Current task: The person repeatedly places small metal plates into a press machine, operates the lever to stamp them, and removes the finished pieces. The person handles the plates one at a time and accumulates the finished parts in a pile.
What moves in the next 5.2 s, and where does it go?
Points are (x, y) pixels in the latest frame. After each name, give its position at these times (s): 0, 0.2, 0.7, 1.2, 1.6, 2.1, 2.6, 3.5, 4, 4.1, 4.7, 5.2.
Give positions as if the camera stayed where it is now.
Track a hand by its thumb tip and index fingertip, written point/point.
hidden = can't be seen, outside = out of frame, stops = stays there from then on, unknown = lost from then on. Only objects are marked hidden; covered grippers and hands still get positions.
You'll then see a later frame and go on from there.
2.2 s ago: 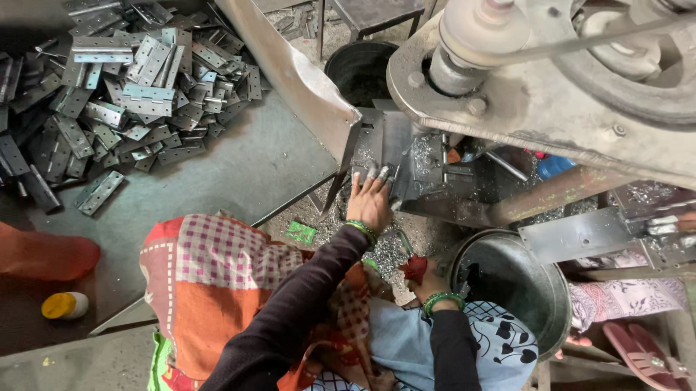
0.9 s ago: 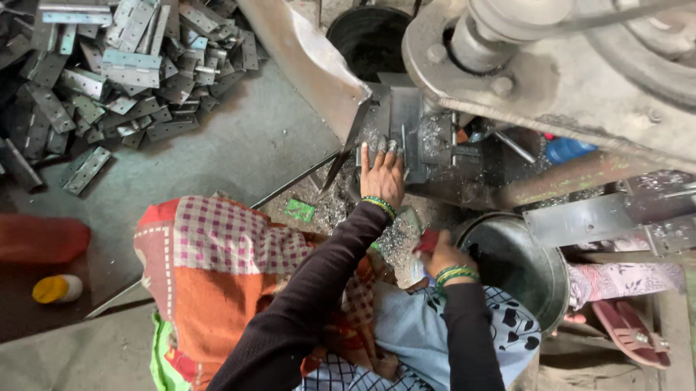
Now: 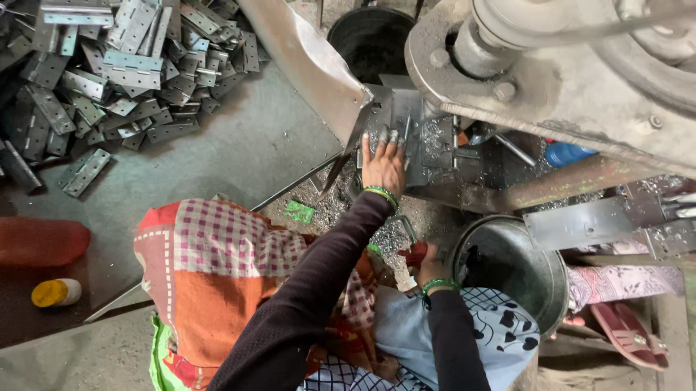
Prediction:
green metal lever with red cloth grip: (414, 250) (419, 249) (415, 252) (413, 248) (420, 241) (408, 243) (410, 243) (426, 235) (425, 240) (426, 234) (427, 236) (426, 240)
steel hinge: (400, 141) (401, 138) (398, 133) (397, 114) (397, 142) (403, 173) (392, 161) (398, 145) (399, 142) (398, 141) (399, 130) (401, 124)
left hand: (398, 162)/(400, 139) (400, 159)/(400, 139) (395, 148)/(399, 133) (391, 139)/(398, 120) (412, 167)/(394, 138) (394, 172)/(408, 161) (395, 174)/(398, 147) (399, 167)/(397, 142) (394, 163)/(397, 145) (393, 163)/(395, 142) (394, 153)/(397, 131) (392, 148)/(400, 123)
right hand: (414, 267)/(432, 241) (415, 268)/(433, 242) (409, 271)/(426, 244) (410, 267)/(426, 241) (420, 262)/(436, 241) (404, 261)/(421, 237) (406, 263)/(422, 239) (428, 258)/(445, 238) stops

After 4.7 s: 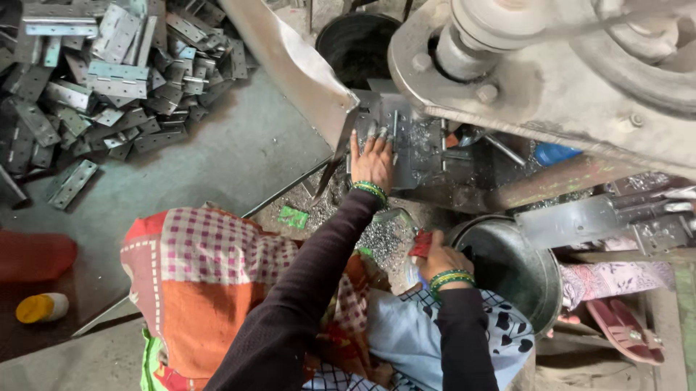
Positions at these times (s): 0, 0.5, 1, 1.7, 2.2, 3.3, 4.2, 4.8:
green metal lever with red cloth grip: (421, 240) (420, 243) (408, 252) (415, 241) (419, 240) (419, 243) (408, 248) (418, 244)
steel hinge: (72, 185) (72, 185) (72, 185) (72, 185) (89, 178) (89, 170) (392, 165) (390, 153)
left hand: (385, 157)/(388, 136) (383, 153)/(391, 128) (379, 166)/(387, 150) (289, 169)/(284, 152) (96, 178)/(79, 171) (97, 169)/(99, 173) (374, 180)/(374, 156) (396, 168)/(388, 149)
right hand: (420, 262)/(437, 241) (420, 264)/(437, 243) (405, 268)/(424, 244) (406, 257)/(426, 229) (406, 255)/(428, 228) (413, 264)/(434, 239) (401, 266)/(418, 244) (411, 259)/(432, 242)

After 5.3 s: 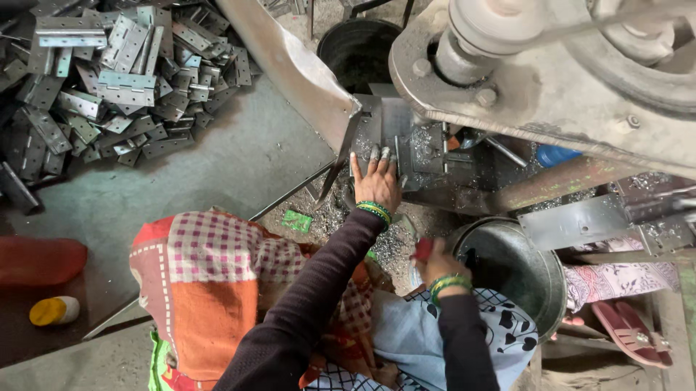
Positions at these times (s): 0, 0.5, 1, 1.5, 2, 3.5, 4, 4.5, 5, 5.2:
steel hinge: (393, 159) (391, 152) (392, 143) (391, 135) (391, 124) (390, 160) (391, 158) (390, 146) (391, 136) (392, 131)
left hand: (396, 180)/(390, 159) (389, 171)/(390, 150) (388, 162)/(391, 142) (388, 149)/(392, 131) (397, 147)/(393, 128) (398, 180)/(388, 160) (393, 180)/(389, 153) (390, 166)/(389, 144) (388, 159)/(391, 135) (387, 153)/(394, 128)

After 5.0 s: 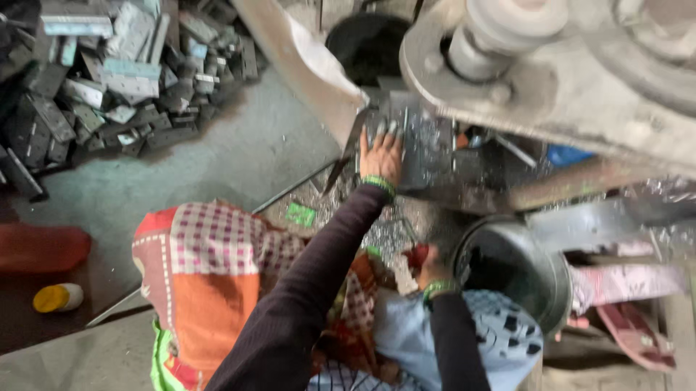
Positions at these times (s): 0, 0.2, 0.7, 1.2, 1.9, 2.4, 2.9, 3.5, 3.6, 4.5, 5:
green metal lever with red cloth grip: (416, 252) (428, 239) (420, 252) (420, 248) (438, 258) (433, 257) (422, 247) (424, 247) (423, 246) (414, 249) (413, 248)
steel hinge: (398, 130) (399, 126) (399, 123) (387, 139) hidden hidden hidden hidden hidden hidden hidden
steel hinge: hidden hidden hidden hidden hidden hidden hidden (220, 153) (229, 151) (370, 151) (369, 158)
bluish steel hinge: hidden hidden hidden hidden hidden hidden (257, 126) (266, 136) stops
left hand: (395, 155)/(398, 130) (394, 148)/(402, 123) (388, 159)/(397, 137) (394, 173)/(396, 151) (183, 67)/(135, 25) (184, 92)/(163, 55) (263, 146)/(255, 124) (224, 149)/(218, 147) (234, 148)/(230, 144) (359, 174)/(372, 157) (384, 181)/(368, 148)
right hand: (413, 270)/(430, 244) (427, 259)/(448, 240) (416, 267)/(434, 242) (413, 264)/(431, 240) (417, 259)/(437, 235) (406, 252)/(427, 229) (415, 267)/(436, 244) (418, 264)/(437, 243) (417, 264)/(437, 241) (409, 268)/(428, 244) (405, 264)/(427, 246)

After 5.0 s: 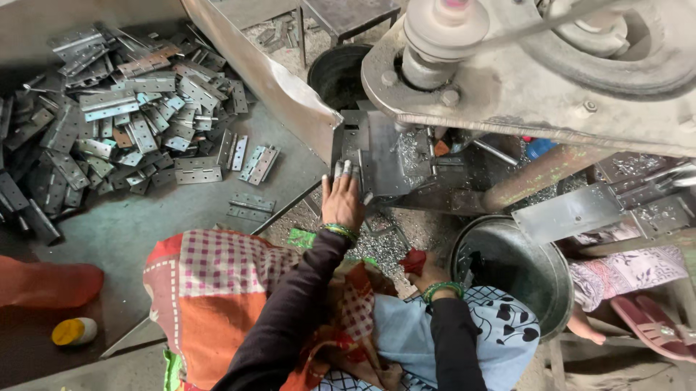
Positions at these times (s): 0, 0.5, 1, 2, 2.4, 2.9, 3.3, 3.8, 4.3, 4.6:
green metal lever with red cloth grip: (412, 257) (413, 260) (417, 260) (425, 244) (418, 258) (414, 254) (409, 255) (420, 251) (418, 258) (423, 249)
steel hinge: (357, 174) (379, 166) (383, 160) (382, 141) (371, 128) (388, 191) (386, 160) (381, 170) stops
left hand: (374, 193)/(355, 165) (390, 185)/(380, 160) (383, 177)/(381, 152) (383, 151)/(384, 132) (387, 150)/(381, 129) (370, 207)/(375, 194) (388, 169)/(384, 159) (396, 190)/(379, 166) (389, 190)/(382, 165) (386, 190)/(381, 162)
right hand: (407, 274)/(426, 254) (408, 271)/(425, 250) (420, 274)/(433, 251) (430, 265)/(444, 245) (419, 276)/(429, 247) (414, 273)/(429, 247) (409, 274)/(421, 247) (416, 273)/(435, 250) (413, 274)/(431, 252) (421, 268)/(439, 248)

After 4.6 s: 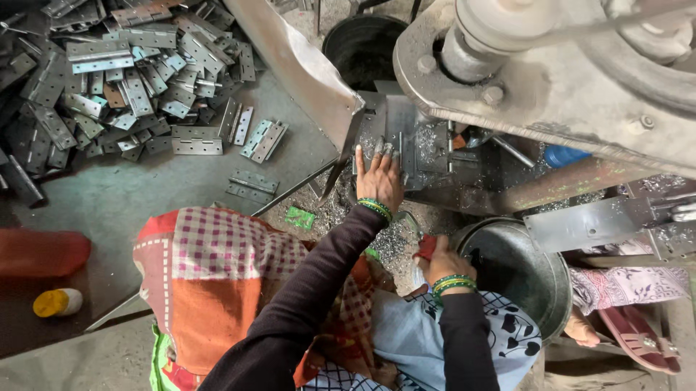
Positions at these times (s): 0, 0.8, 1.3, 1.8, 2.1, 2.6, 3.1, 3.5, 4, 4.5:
green metal lever with red cloth grip: (425, 243) (415, 254) (418, 251) (422, 248) (421, 249) (414, 253) (415, 252) stops
steel hinge: (396, 155) (396, 141) (397, 135) (397, 132) (396, 131) (399, 120) (386, 144) hidden hidden hidden
dark grey steel hinge: (251, 187) (251, 187) (251, 187) (251, 187) (251, 187) (251, 187) (251, 187) (251, 187) (264, 181) (263, 178)
left hand: (396, 180)/(393, 150) (388, 170)/(394, 145) (391, 155)/(395, 133) (391, 158)/(394, 138) (397, 163)/(399, 136) (396, 161)/(394, 136) (404, 171)/(396, 143) (260, 172)/(239, 160) (277, 164)/(256, 147) (277, 180)/(255, 156)
right hand: (421, 263)/(441, 245) (408, 266)/(426, 248) (409, 264)/(435, 241) (420, 263)/(438, 245) (420, 264)/(434, 244) (412, 267)/(429, 248) (411, 266)/(430, 241) (412, 267)/(431, 243) stops

